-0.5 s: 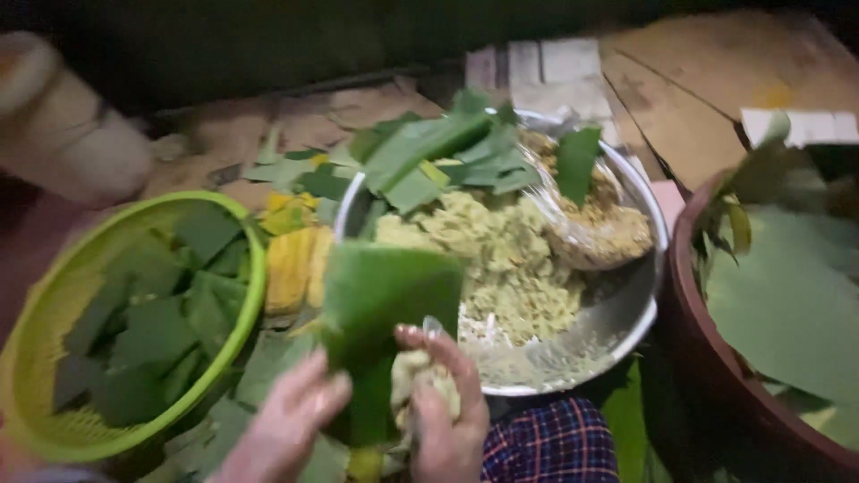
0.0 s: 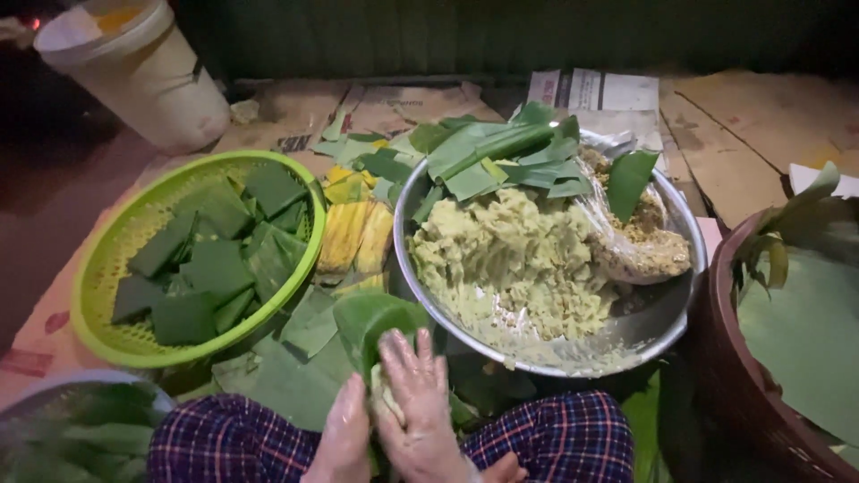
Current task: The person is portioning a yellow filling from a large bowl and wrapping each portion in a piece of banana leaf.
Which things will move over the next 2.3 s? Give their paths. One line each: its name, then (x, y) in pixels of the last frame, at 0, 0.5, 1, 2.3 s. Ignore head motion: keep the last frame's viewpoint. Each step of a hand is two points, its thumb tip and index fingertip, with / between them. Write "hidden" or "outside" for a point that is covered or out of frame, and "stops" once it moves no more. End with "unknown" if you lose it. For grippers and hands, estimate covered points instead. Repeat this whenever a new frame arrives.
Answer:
large banana leaf wrapper: (376, 346) (399, 395) (413, 426) (380, 403)
portion of yellow filling: (385, 396) (378, 439) (362, 454) (366, 432)
left hand: (357, 388)/(373, 382) (370, 398)/(394, 393) (358, 402)/(382, 414) (341, 397)/(372, 399)
right hand: (381, 406)/(388, 345) (438, 438)/(420, 379) (443, 395)/(434, 378) (372, 463)/(393, 391)

